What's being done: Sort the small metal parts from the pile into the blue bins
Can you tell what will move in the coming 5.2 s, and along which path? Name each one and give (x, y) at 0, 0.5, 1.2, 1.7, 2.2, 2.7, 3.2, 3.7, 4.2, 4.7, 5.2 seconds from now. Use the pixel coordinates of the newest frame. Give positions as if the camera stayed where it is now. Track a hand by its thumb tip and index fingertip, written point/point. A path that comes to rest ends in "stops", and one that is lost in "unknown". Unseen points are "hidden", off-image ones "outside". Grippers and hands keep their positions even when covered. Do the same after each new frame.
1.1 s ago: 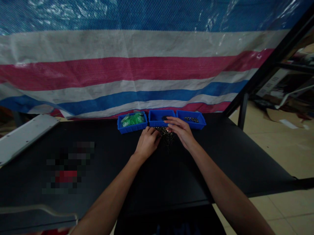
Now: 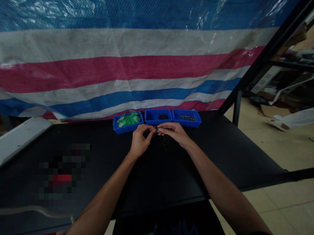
left hand: (154, 130)/(155, 131) (156, 138)/(158, 137) (155, 133)/(156, 132) (158, 135)/(156, 133) (156, 138)/(157, 139) (155, 133)/(157, 131) (156, 137)/(158, 135) (156, 135)/(157, 136) (154, 132)/(156, 132) (157, 142)/(159, 140) (157, 140)/(158, 141)
right hand: (159, 130)/(157, 128) (176, 116)/(181, 108) (160, 126)/(159, 125) (160, 132)/(159, 130) (167, 122)/(167, 112) (159, 131)/(157, 129) (162, 126)/(164, 110) (164, 123)/(163, 115) (159, 131)/(157, 130) (164, 122)/(162, 117) (163, 123)/(161, 116)

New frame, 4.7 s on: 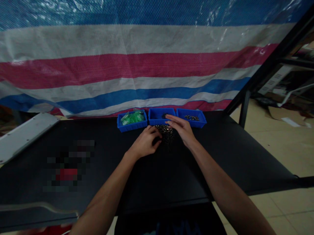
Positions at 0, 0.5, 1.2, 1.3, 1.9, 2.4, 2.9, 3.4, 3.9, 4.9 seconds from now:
left hand: (161, 141)/(163, 139) (161, 139)/(162, 140) (159, 132)/(160, 129) (160, 134)/(161, 132) (160, 137)/(160, 138) (158, 131)/(160, 131) (163, 138)/(161, 136) (160, 136)/(161, 137) (159, 133)/(161, 132) (160, 139)/(162, 136)
right hand: (168, 121)/(166, 116) (168, 122)/(165, 115) (162, 132)/(161, 129) (163, 129)/(163, 129) (172, 120)/(170, 109) (164, 129)/(162, 127) (167, 126)/(167, 112) (168, 123)/(167, 113) (163, 130)/(161, 129) (169, 121)/(166, 118)

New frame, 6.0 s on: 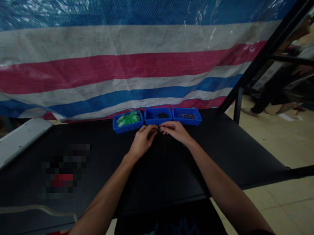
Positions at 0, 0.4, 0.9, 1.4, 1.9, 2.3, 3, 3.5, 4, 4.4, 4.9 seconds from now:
left hand: (156, 133)/(158, 129) (156, 132)/(156, 128) (156, 138)/(157, 138) (155, 131)/(157, 131) (156, 133)/(158, 131) (160, 140)/(161, 140) (155, 132)/(157, 134) (155, 131)/(156, 132) (162, 142)/(163, 139) (158, 139)/(159, 139) (156, 132)/(157, 132)
right hand: (161, 129)/(159, 127) (160, 134)/(158, 131) (164, 122)/(164, 110) (161, 125)/(160, 123) (160, 127)/(161, 128) (165, 121)/(165, 109) (161, 124)/(160, 119) (159, 132)/(159, 130) (163, 125)/(162, 111) (164, 122)/(162, 114) (160, 126)/(159, 124)

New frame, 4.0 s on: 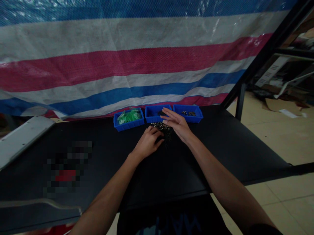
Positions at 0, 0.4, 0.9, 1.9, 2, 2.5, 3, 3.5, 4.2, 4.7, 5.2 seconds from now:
left hand: (163, 140)/(164, 136) (159, 136)/(160, 136) (156, 130)/(158, 129) (157, 129)/(158, 129) (157, 130)/(158, 129) (160, 137)/(161, 136) (159, 132)/(160, 132) (156, 128)/(158, 126) (156, 129)/(157, 126) (157, 132)/(159, 128) (154, 133)/(157, 133)
right hand: (163, 122)/(163, 108) (165, 119)/(163, 111) (161, 123)/(159, 121) (161, 129)/(159, 126) (161, 128)/(159, 126) (164, 122)/(162, 110) (163, 123)/(160, 115) (160, 126)/(158, 122) (161, 126)/(159, 125) (167, 117)/(166, 116) (173, 115)/(172, 111)

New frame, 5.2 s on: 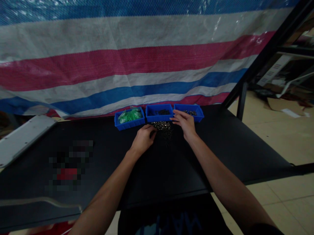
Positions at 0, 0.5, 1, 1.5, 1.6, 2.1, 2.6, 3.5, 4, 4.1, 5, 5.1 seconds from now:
blue plastic bin with metal parts: (190, 112) (190, 112) (190, 112) (190, 112) (190, 112) (190, 112) (190, 112) (190, 112) (188, 115) (187, 115) (194, 118) (194, 118)
left hand: (155, 132)/(158, 132) (155, 130)/(158, 128) (158, 131)/(160, 131) (159, 132)/(162, 133) (159, 132)/(161, 132) (159, 132)/(162, 133) (159, 132)/(162, 132) (159, 132)/(162, 132) (163, 130)/(167, 128) (166, 128)/(170, 126) (175, 129)/(176, 123) (175, 129)/(176, 123)
right hand: (174, 114)/(172, 110) (167, 117)/(165, 116) (182, 108)/(179, 105) (183, 115)/(179, 116) (182, 115)/(180, 116) (183, 116)/(180, 117) (183, 116)/(182, 116) (179, 120)/(177, 118) (186, 122)/(184, 118) (191, 125)/(189, 121) (190, 124)/(184, 122) (185, 123)/(181, 123)

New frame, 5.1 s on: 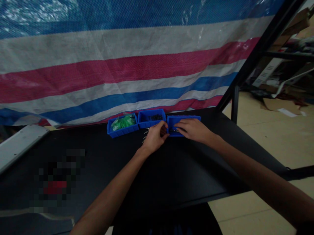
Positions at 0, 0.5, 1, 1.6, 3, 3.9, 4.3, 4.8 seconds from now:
blue plastic bin with metal parts: (184, 125) (183, 124) (182, 121) (177, 120) (178, 115) stops
left hand: (168, 135)/(168, 129) (167, 133)/(168, 126) (170, 126)/(172, 124) (141, 124)/(145, 121) (144, 139)/(148, 137) (147, 142)/(147, 139) (147, 138)/(149, 138) (147, 133)/(144, 130)
right hand: (178, 129)/(174, 128) (177, 127)/(178, 128) (184, 122)/(182, 122) (166, 119)/(171, 118) (155, 130)/(150, 128) (170, 115)/(170, 113) (160, 124)/(160, 119) (152, 134)/(151, 127)

